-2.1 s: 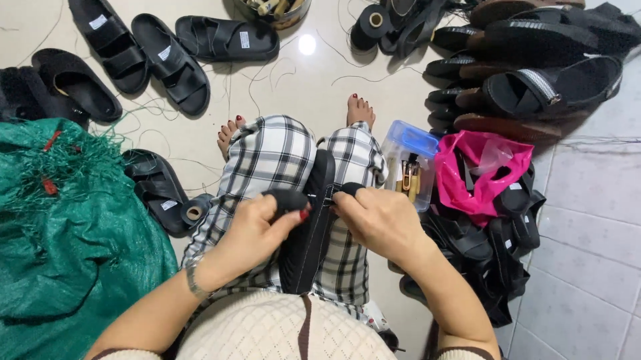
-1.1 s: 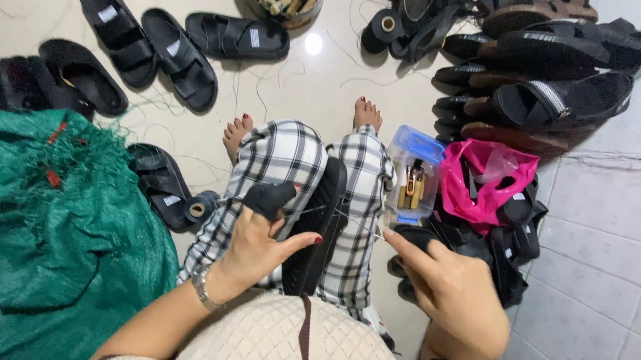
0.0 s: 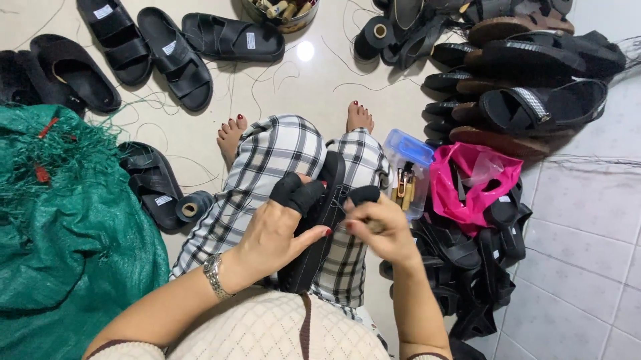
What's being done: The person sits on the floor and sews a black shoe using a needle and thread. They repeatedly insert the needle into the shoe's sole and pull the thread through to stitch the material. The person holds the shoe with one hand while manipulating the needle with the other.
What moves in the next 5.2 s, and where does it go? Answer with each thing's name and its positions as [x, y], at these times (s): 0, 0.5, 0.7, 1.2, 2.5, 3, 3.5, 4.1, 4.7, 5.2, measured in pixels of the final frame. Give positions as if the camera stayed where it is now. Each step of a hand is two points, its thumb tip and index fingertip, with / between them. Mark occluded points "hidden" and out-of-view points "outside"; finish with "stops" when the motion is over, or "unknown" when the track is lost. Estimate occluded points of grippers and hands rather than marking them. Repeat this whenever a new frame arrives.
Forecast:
wooden-handled stitching awl: [371, 223] [359, 228] [502, 215] [382, 220] [402, 193] [360, 214] [361, 212] [355, 212] [357, 210] [397, 243]
sewing thread: [337, 203] [334, 209] [344, 197] [343, 202] [340, 184] [331, 199] hidden hidden [329, 199] [344, 206]
left hand: [332, 229]/[319, 194] [306, 211]/[301, 205] [225, 187]/[213, 187] [298, 255]/[290, 252] [269, 254]/[261, 236] [299, 219]/[308, 150] [315, 220]/[318, 174] [320, 222]/[310, 185] [313, 209]/[315, 201] [318, 212]/[298, 211]
right hand: [354, 223]/[353, 224] [364, 217]/[359, 204] [485, 191]/[480, 187] [361, 218]/[359, 217] [378, 190]/[379, 156] [361, 221]/[344, 196] [362, 220]/[341, 193] [351, 219]/[341, 196] [352, 214]/[352, 206] [398, 260]/[380, 228]

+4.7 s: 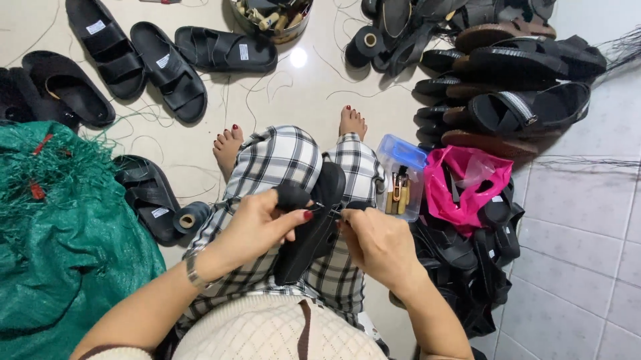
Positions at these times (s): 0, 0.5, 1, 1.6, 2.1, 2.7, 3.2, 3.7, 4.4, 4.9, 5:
wooden-handled stitching awl: [351, 217] [391, 249] [382, 240] [398, 221] [368, 234] [377, 196] [363, 215] [370, 212] [358, 200] [341, 197] [339, 197]
sewing thread: [322, 207] [337, 214] [329, 211] [329, 210] [330, 210] [335, 209] hidden hidden hidden hidden hidden
left hand: [307, 218]/[308, 210] [312, 221]/[292, 220] [303, 215]/[299, 193] [251, 198]/[240, 196] [287, 248]/[266, 248] [289, 248]/[270, 261] [278, 205]/[274, 148] [313, 231]/[322, 178] [315, 222]/[320, 166] [293, 213]/[303, 203] [301, 208]/[302, 198]
right hand: [346, 221]/[345, 213] [392, 266]/[374, 234] [363, 248]/[361, 250] [380, 206]/[388, 207] [346, 226]/[345, 226] [362, 181]/[362, 188] [368, 223]/[345, 200] [379, 221]/[346, 200] [357, 205]/[345, 187] [355, 203]/[319, 180] [348, 202]/[323, 183]

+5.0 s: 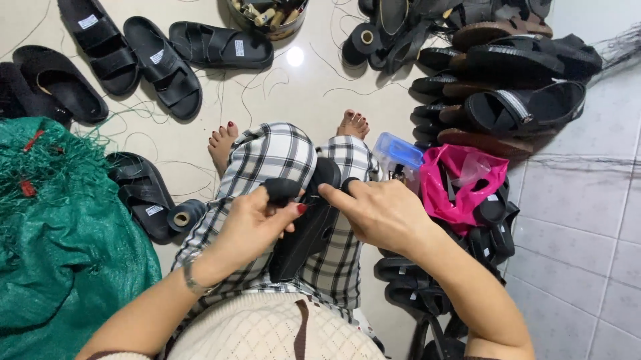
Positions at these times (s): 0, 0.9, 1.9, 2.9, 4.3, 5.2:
wooden-handled stitching awl: [340, 199] [399, 240] [531, 214] [379, 199] [359, 222] [345, 213]
sewing thread: hidden [340, 213] [330, 204] [338, 209] hidden [319, 203]
left hand: [302, 210]/[303, 200] [313, 228]/[305, 189] [172, 175]/[164, 174] [310, 240]/[276, 256] [311, 232]/[316, 182] [316, 231]/[308, 227]
right hand: [349, 204]/[324, 185] [394, 253]/[384, 218] [509, 191]/[515, 175] [360, 185]/[357, 194] [362, 237]/[341, 204] [342, 215]/[340, 206]

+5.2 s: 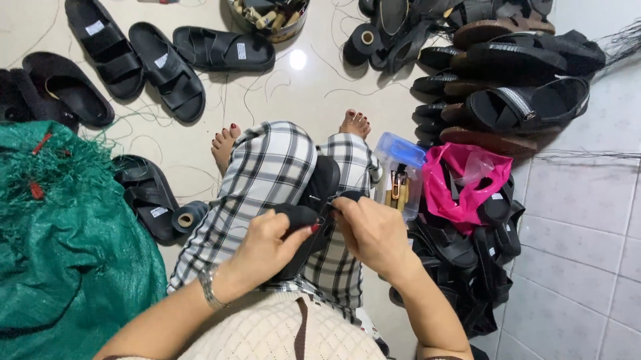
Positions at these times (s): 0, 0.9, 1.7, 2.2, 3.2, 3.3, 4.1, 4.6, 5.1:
wooden-handled stitching awl: [343, 208] [344, 208] [342, 205] [360, 223] [392, 228] [520, 245] [365, 236] [360, 221] [375, 212]
sewing thread: [317, 199] [321, 200] [314, 197] [318, 206] [309, 204] [311, 199] [327, 211] [331, 209] [318, 198]
left hand: [314, 227]/[307, 223] [309, 217]/[306, 211] [301, 247]/[311, 220] [303, 224]/[288, 226] [260, 202]/[252, 216] [181, 173]/[175, 201] [308, 223]/[277, 232] [299, 244]/[272, 262] [138, 169]/[123, 141]
right hand: [340, 211]/[337, 201] [340, 211]/[333, 202] [342, 213]/[334, 202] [370, 238]/[351, 209] [399, 196]/[392, 188] [494, 196]/[503, 195] [350, 222]/[345, 229] [337, 207]/[336, 214] [374, 223]/[373, 222]

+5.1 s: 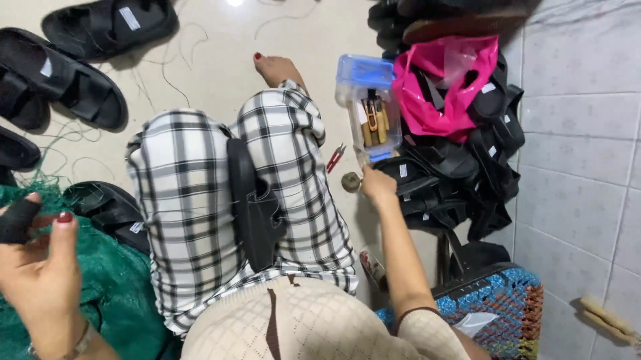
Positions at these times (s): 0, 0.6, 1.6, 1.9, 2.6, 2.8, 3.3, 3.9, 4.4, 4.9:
black sandal: [253, 205] [253, 205] [253, 205] [253, 205] [253, 205] [253, 205] [253, 205] [253, 205] [253, 205] [277, 188]
wooden-handled stitching awl: [365, 165] hidden hidden hidden hidden hidden hidden [373, 203] stops
red thread snips: [335, 158] [346, 167] [306, 197] [279, 200] [270, 201] [292, 198] [254, 200] [266, 189] [255, 196] [368, 129]
sewing thread: [240, 202] [240, 202] [261, 214] [251, 209] [255, 200] [252, 197] [254, 188] [261, 186] [246, 197] hidden
left hand: [67, 222]/[34, 200] [174, 212]/[154, 193] [331, 282]/[335, 274] [336, 281]/[338, 276] [339, 300]/[342, 298] [338, 329]/[325, 310] [236, 204]/[235, 200] [239, 205]/[236, 198] [233, 213]/[228, 203] [287, 249]/[257, 248]
right hand: [366, 176]/[366, 175] [341, 169]/[354, 164] [313, 198]/[301, 177] [286, 205]/[276, 194] [278, 198]/[266, 193] [301, 204]/[289, 181] [273, 197]/[265, 183] [285, 181]/[287, 179] [280, 187]/[272, 181] [364, 134]/[364, 118]

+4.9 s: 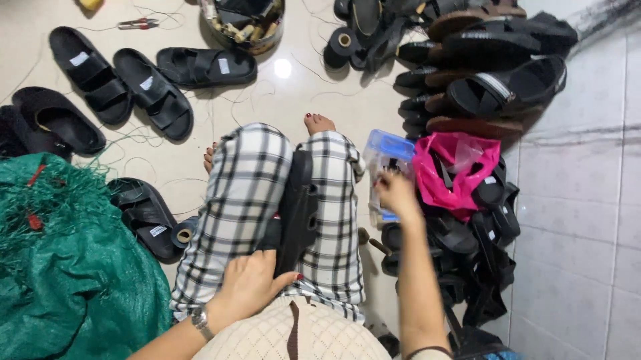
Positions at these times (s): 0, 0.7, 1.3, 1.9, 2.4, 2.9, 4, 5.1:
black sandal: [296, 214] [267, 193] [261, 200] [271, 173] [285, 163] [284, 156] [278, 156] [276, 161]
wooden-handled stitching awl: [380, 246] [367, 246] [369, 257] [391, 224] [307, 197] [307, 197] [321, 241] [321, 231]
red thread snips: [383, 182] [352, 191] [352, 191] hidden hidden hidden hidden hidden
left hand: [294, 271]/[266, 265] [254, 252]/[233, 247] [229, 278]/[221, 247] [262, 210]/[243, 222] [285, 224]/[263, 230] [289, 231]/[269, 231] [285, 239]/[272, 219] [271, 319]/[259, 306]
right hand: [378, 186]/[380, 173] [362, 251]/[365, 245] [364, 263]/[372, 250] [381, 221]/[385, 206] [289, 204]/[298, 170] [282, 212]/[296, 164] [332, 247]/[301, 218] [293, 287]/[274, 252]

